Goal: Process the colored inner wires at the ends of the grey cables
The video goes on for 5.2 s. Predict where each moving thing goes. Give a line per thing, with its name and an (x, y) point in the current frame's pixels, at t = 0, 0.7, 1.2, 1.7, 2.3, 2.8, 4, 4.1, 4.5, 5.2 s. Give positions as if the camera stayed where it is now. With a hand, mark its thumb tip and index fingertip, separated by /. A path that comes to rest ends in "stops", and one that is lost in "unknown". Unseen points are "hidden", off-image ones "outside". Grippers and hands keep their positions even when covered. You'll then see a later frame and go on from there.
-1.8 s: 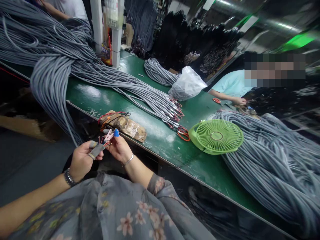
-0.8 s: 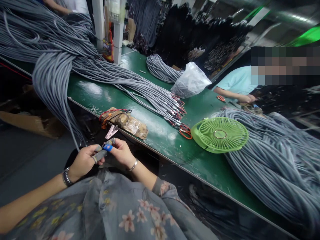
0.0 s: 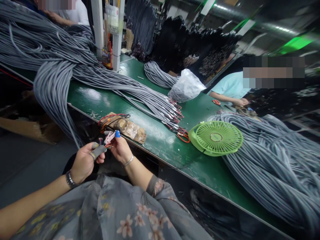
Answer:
grey cable with colored inner wires: (100, 145) (100, 156) (96, 151) (101, 146) (99, 148) (97, 145) (99, 153) (105, 156) (114, 160) (106, 163)
left hand: (107, 148)/(101, 153) (110, 159)/(102, 164) (104, 153)/(97, 156) (108, 149)/(102, 153) (106, 150)/(99, 155) (103, 149)/(98, 150) (103, 155)/(102, 159) (105, 159)/(106, 162) (109, 166)/(112, 166) (105, 166)/(104, 171)
right hand: (111, 125)/(106, 136) (100, 153)/(105, 153) (104, 146)/(107, 151) (112, 131)/(111, 141) (115, 125)/(108, 138) (111, 125)/(105, 135) (102, 150)/(105, 150) (103, 152)/(107, 152) (111, 158)/(116, 156) (105, 160)/(108, 160)

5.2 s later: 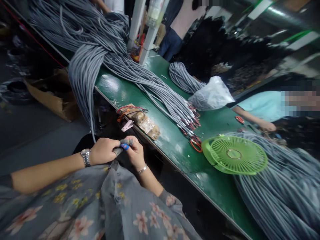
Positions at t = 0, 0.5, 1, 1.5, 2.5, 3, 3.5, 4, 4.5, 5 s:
grey cable with colored inner wires: (119, 147) (110, 132) (116, 129) (116, 130) (116, 131) (114, 134) (104, 144) hidden hidden hidden
bunch of grey cables with colored wire ends: hidden hidden hidden hidden hidden hidden hidden (140, 82) (146, 84) (132, 91)
left hand: (117, 149)/(115, 154) (119, 136)/(113, 139) (126, 133)/(120, 134) (124, 134)/(120, 135) (118, 134)/(116, 136) (116, 137)/(114, 139) (112, 132)/(109, 135) (136, 86)/(137, 84) (149, 80)/(146, 79) unknown
right hand: (120, 144)/(121, 144) (131, 126)/(125, 133) (131, 113)/(123, 123) (133, 113)/(124, 123) (132, 113)/(123, 122) (134, 117)/(124, 126) (139, 135)/(139, 140) (156, 119)/(161, 126) (157, 114)/(157, 119) (158, 113)/(160, 119)

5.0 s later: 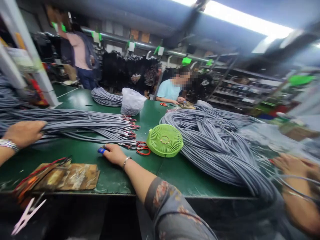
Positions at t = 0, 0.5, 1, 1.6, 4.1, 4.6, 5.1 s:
bunch of grey cables with colored wire ends: (49, 148) (27, 172) (49, 157) (35, 158) hidden outside outside
right hand: (95, 152)/(100, 156) (99, 154)/(102, 159) (99, 155)/(102, 160) (98, 155)/(105, 159) (102, 158)/(108, 157) (95, 165)/(100, 159) outside

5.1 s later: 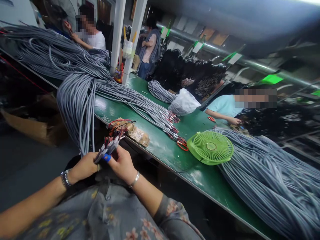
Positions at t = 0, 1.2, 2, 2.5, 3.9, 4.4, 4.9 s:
bunch of grey cables with colored wire ends: (103, 152) (85, 148) (95, 151) (98, 154) (97, 155) (97, 151) (92, 148)
left hand: (110, 166)/(103, 167) (106, 152)/(103, 157) (107, 159)/(101, 164) (110, 162)/(102, 168) (111, 162)/(101, 168) (111, 158)/(105, 162) (111, 153)/(103, 160)
right hand: (99, 157)/(105, 155) (93, 168)/(97, 176) (101, 152)/(109, 156) (104, 153)/(110, 156) (108, 143)/(113, 153) (101, 149)/(109, 154) (104, 147)/(111, 154)

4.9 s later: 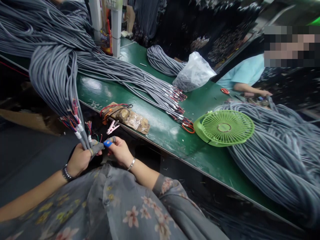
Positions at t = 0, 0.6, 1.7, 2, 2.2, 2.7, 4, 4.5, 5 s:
bunch of grey cables with colored wire ends: (85, 142) (83, 139) (93, 128) (95, 128) (96, 128) (83, 135) (80, 137) (85, 137) (84, 144)
left hand: (106, 145)/(100, 152) (106, 142)/(99, 149) (107, 143)/(101, 142) (106, 145)/(101, 144) (107, 144)/(101, 144) (107, 145)/(98, 147) (104, 141)/(98, 145) (109, 139)/(101, 146) (106, 148)/(100, 154)
right hand: (97, 140)/(108, 144) (93, 151)/(105, 152) (112, 114)/(108, 124) (113, 114)/(109, 123) (114, 113)/(110, 123) (111, 118)/(109, 127) (112, 119)/(110, 128) (114, 115)/(110, 125) (99, 141)/(104, 143)

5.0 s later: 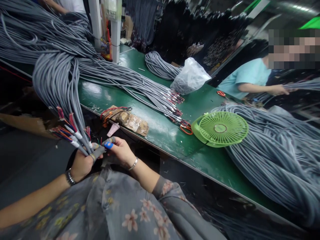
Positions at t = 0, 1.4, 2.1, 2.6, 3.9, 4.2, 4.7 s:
bunch of grey cables with colored wire ends: (85, 146) (83, 144) (88, 136) (82, 141) (83, 135) (88, 133) (86, 137)
left hand: (106, 150)/(101, 156) (107, 147)/(101, 153) (112, 141)/(104, 148) (106, 146)/(100, 151) (108, 145)/(101, 148) (110, 142)/(103, 145) (110, 144)/(101, 151)
right hand: (100, 143)/(105, 145) (111, 130)/(113, 139) (113, 118)/(109, 131) (112, 123)/(107, 135) (111, 123)/(109, 134) (113, 118)/(109, 130) (113, 121)/(106, 136)

